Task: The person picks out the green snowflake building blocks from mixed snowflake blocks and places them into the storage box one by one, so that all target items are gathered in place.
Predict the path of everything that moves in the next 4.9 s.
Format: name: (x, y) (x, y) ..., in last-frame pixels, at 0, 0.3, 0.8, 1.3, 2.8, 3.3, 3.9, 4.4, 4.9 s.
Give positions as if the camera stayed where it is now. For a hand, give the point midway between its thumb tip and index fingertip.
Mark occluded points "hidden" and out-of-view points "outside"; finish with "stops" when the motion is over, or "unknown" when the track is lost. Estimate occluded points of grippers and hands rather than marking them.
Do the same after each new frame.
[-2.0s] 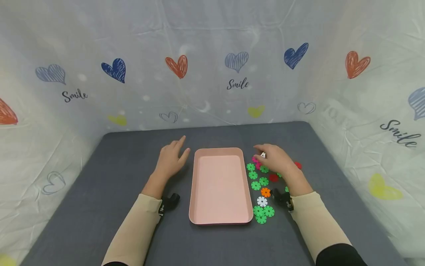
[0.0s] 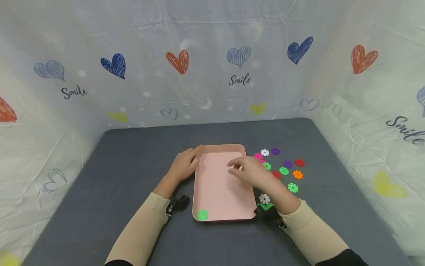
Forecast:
green snowflake block: (267, 166) (265, 167) (250, 156) (204, 200) stops
green snowflake block: (255, 173) (255, 173) (255, 173) (255, 173) (255, 173) (255, 167) (206, 181) (202, 190) (204, 191)
right hand: (228, 170) (263, 167) (245, 158) (200, 204) (252, 175) (252, 165) (206, 180) (202, 189) (232, 168)

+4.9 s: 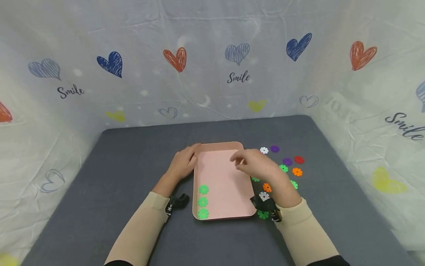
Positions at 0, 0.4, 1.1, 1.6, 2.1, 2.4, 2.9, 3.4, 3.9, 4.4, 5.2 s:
green snowflake block: (256, 178) (255, 177) (210, 170) (203, 177) stops
green snowflake block: (266, 177) (266, 177) (266, 177) (266, 177) (266, 177) (265, 175) (227, 148) (204, 166) (203, 171) stops
green snowflake block: (284, 168) (284, 168) (284, 168) (284, 168) (284, 168) (284, 168) (284, 168) (284, 168) (284, 168) (284, 168) (233, 173)
right hand: (232, 166) (254, 178) (211, 171) (201, 174) unknown

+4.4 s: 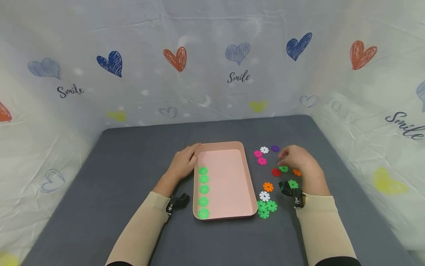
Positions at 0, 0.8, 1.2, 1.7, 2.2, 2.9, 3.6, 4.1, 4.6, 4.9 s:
green snowflake block: (284, 168) (234, 173) (215, 209) stops
green snowflake block: (272, 206) (272, 206) (272, 206) (272, 206) (271, 206) (229, 184) (215, 201) stops
green snowflake block: (293, 184) (293, 184) (293, 184) (293, 184) (293, 184) (293, 184) (293, 184) (293, 184) (292, 183) (261, 167)
right hand: (276, 163) (233, 172) (214, 208) (233, 189) (276, 209) (233, 192) (224, 185) (287, 180) (286, 179) (257, 167)

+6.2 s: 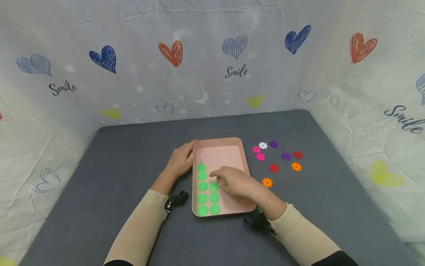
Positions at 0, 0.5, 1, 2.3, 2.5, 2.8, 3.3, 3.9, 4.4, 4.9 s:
green snowflake block: (261, 202) (261, 202) (260, 201) (224, 166) (216, 173) (212, 174) stops
right hand: (215, 179) (252, 179) (259, 204) (224, 168) (216, 173) (213, 175) (221, 170) (263, 199) (264, 210) unknown

